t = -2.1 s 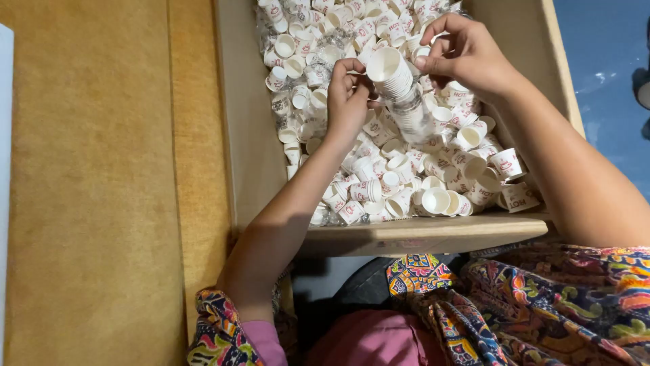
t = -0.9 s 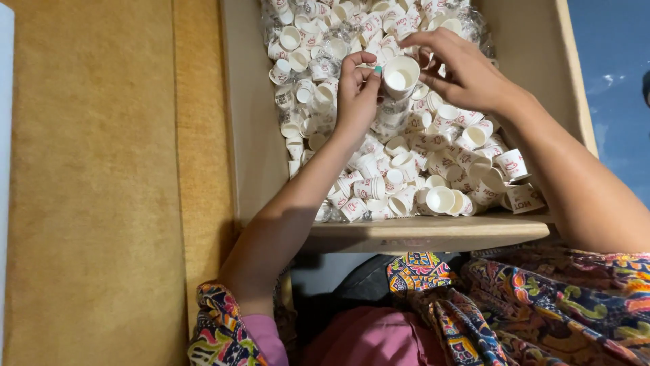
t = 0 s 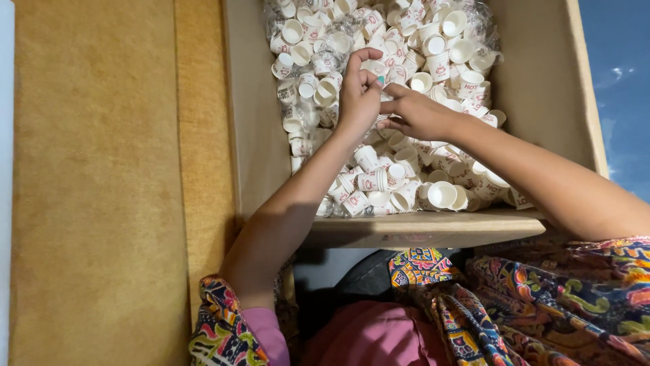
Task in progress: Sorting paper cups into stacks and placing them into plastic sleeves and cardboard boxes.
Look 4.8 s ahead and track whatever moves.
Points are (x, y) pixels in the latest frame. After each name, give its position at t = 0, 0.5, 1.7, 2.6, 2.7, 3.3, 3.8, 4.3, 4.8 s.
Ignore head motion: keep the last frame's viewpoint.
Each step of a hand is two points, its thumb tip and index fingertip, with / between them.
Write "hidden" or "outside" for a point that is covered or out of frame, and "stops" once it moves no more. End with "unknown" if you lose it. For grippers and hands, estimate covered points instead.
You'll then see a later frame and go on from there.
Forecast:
paper cup stack in clear plastic sleeve: (384, 104) (377, 85) (408, 87) (389, 133) (394, 136) (388, 129) (369, 50) (467, 38) outside
left hand: (376, 83)/(377, 56) (376, 50)/(358, 39) (410, 116)/(406, 71) (404, 68)/(404, 67) (401, 67)/(403, 76) (396, 69)/(394, 80) (294, 43)/(315, 23) (418, 94)/(416, 66) (409, 75)/(405, 59)
right hand: (383, 130)/(372, 115) (394, 100)/(388, 88) (431, 77)/(423, 63) (410, 77)/(400, 59) (413, 69)/(405, 67) (410, 69)/(401, 81) (471, 21)/(407, 38) outside outside

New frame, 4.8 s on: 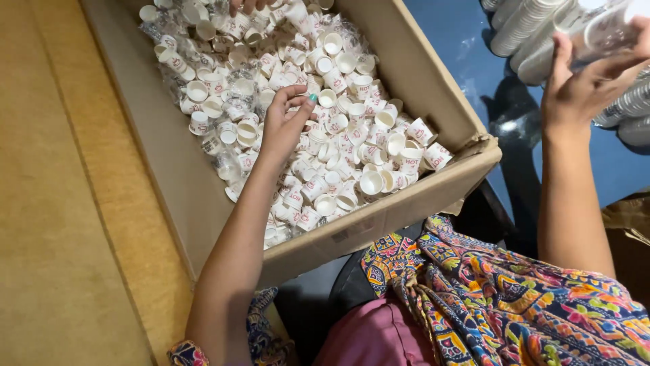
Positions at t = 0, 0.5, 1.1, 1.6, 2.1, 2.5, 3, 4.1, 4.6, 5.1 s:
paper cup stack in clear plastic sleeve: (601, 36) (579, 54) hidden hidden hidden hidden hidden hidden hidden hidden
stack of white paper cups: hidden hidden hidden (328, 121) (320, 115) (305, 109) (295, 102) (294, 97) (309, 92) (292, 96)
few nested white paper cups: hidden hidden hidden hidden hidden hidden hidden (320, 57) (313, 88) hidden
left hand: (311, 102)/(305, 90) (317, 107)/(311, 99) (326, 138)/(312, 132) (323, 120)/(324, 116) (309, 116)/(312, 118) (294, 110)/(300, 112) (287, 103)/(292, 108) (278, 103)/(286, 103) (295, 105)/(303, 102) (280, 98)/(269, 105)
right hand: (551, 59)/(647, 32) (526, 82)/(611, 38) (374, 131)/(370, 130) (332, 114)/(325, 112) (385, 106)/(388, 92) (325, 94)/(330, 90) (327, 99)/(322, 95) (318, 76)/(309, 54) (311, 112)/(300, 85) (320, 124)/(312, 93)

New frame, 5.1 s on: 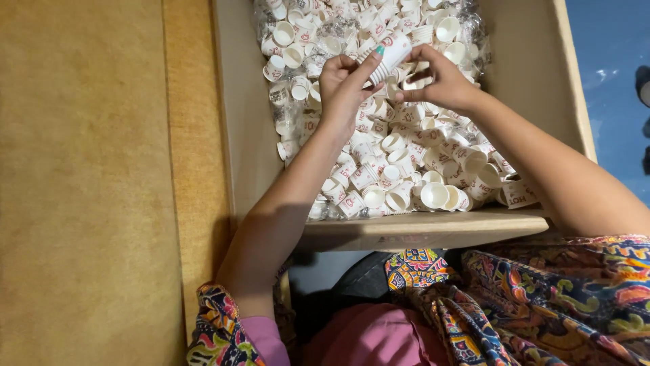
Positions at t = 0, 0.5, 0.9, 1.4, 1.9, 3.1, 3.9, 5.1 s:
stack of white paper cups: (385, 58) (385, 56) (387, 57) (391, 62) (389, 70) (389, 76) (391, 68) (391, 75)
white paper cup with red print: hidden hidden hidden (439, 15) (403, 58) hidden hidden hidden
left hand: (373, 55)/(355, 59) (377, 53)/(358, 53) (379, 54)/(362, 54) (382, 57)/(382, 47) (387, 63)/(379, 56) (391, 67)/(387, 61) (393, 67)/(391, 59) (392, 73)/(392, 70)
right hand: (398, 99)/(401, 62) (406, 91)/(399, 75) (398, 92)/(388, 84) (456, 9)/(452, 17) (408, 72)/(401, 50) (422, 61)/(435, 41) (422, 45)/(426, 26) (410, 78)/(413, 39)

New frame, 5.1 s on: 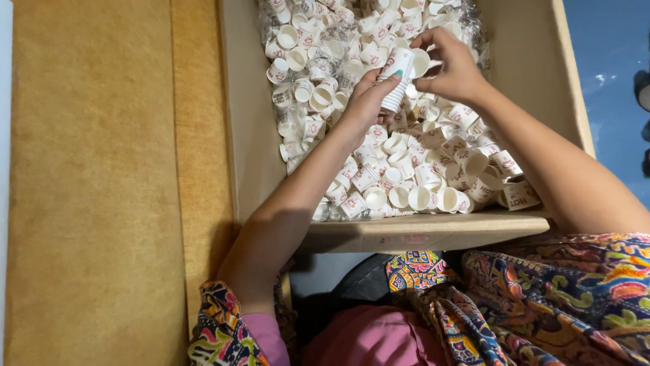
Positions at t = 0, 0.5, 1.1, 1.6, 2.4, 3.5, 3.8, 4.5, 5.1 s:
stack of white paper cups: (395, 79) (401, 91) (397, 85) (415, 93) (405, 91) (398, 84) (407, 99) (401, 87) (413, 102)
white paper cup with red print: hidden hidden (446, 87) (433, 51) hidden hidden hidden hidden hidden
white paper cup with red print: hidden hidden hidden hidden hidden hidden (438, 49) (411, 58) hidden
white paper cup with red print: hidden hidden hidden hidden hidden hidden hidden (421, 116) (443, 48)
left hand: (397, 77)/(396, 74) (410, 82)/(405, 86) (401, 68)/(403, 74) (423, 87)/(421, 84) (408, 75)/(410, 81) (401, 69)/(404, 67) (416, 86)/(415, 82) (404, 71)/(407, 70) (422, 90)/(420, 78)
right hand: (414, 83)/(417, 43) (422, 68)/(422, 35) (444, 103)/(439, 82) (447, 43)/(425, 49) (441, 114)/(439, 99) (426, 106)/(431, 81) (452, 18)/(443, 23) (419, 128)/(414, 112) (456, 28)/(432, 43)

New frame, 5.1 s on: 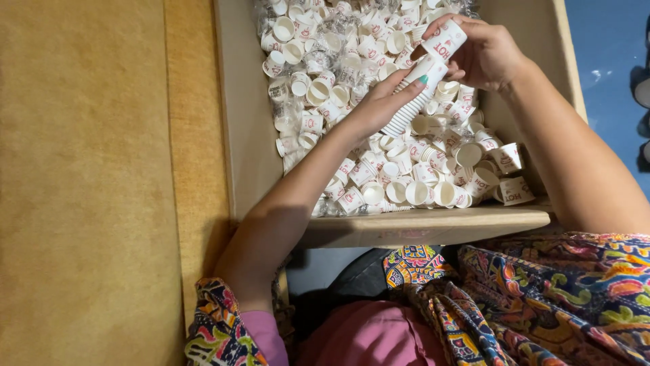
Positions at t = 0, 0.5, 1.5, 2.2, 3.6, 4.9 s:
stack of white paper cups: (412, 96) (406, 96) (406, 93) (395, 81) (391, 82) (389, 87)
white paper cup with red print: (444, 41) (433, 54) hidden hidden hidden hidden
white paper cup with red print: hidden hidden (433, 39) (405, 48) hidden hidden
left hand: (422, 84)/(420, 71) (416, 75)/(408, 62) (408, 77)/(411, 74) (398, 66)/(395, 60) (390, 58)/(392, 58) (391, 68)/(393, 66)
right hand: (457, 20)/(432, 35) (438, 49)/(411, 56) (449, 20)/(444, 21) (441, 154)/(432, 132) (423, 126)/(421, 120) (420, 41)/(408, 50)

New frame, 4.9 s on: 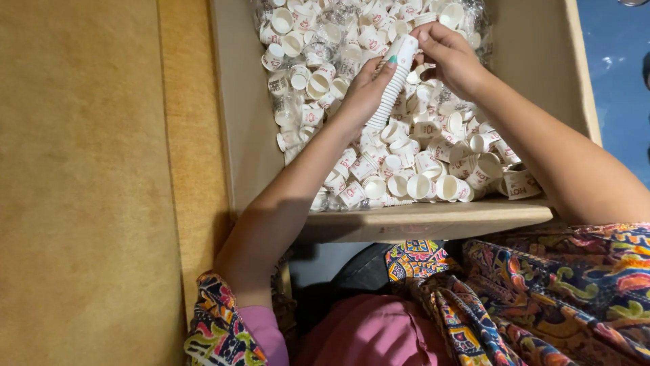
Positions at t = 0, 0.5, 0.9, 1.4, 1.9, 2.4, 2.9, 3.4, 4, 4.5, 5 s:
stack of white paper cups: (391, 81) (393, 68) (399, 72) (392, 82) (395, 86) (391, 73) (390, 94) (378, 63) (386, 66) (390, 74) (397, 78)
white paper cup with red print: hidden hidden hidden (452, 18) (415, 53) hidden hidden hidden hidden hidden hidden
white paper cup with red print: hidden hidden hidden hidden hidden (404, 111) (422, 51) (388, 21) hidden hidden hidden
white paper cup with red print: hidden hidden hidden hidden hidden hidden hidden hidden hidden (434, 30) (414, 49)
left hand: (392, 62)/(395, 60) (390, 52)/(390, 44) (397, 57)/(394, 47) (398, 72)/(394, 57) (407, 60)/(405, 60) (394, 45)/(400, 48) (406, 71)/(396, 65) (379, 40)/(382, 42) (388, 48)/(376, 40) (396, 55)/(388, 51) (404, 71)/(393, 62)
right hand: (422, 34)/(410, 43) (424, 105)/(419, 101) (422, 112)/(423, 110) (497, 17)/(482, 20) (454, 49)/(441, 45) (411, 126)/(412, 115) (423, 68)/(417, 37) (385, 96)/(391, 70) (402, 144)/(387, 123) (430, 55)/(432, 12) (410, 60)/(395, 35)

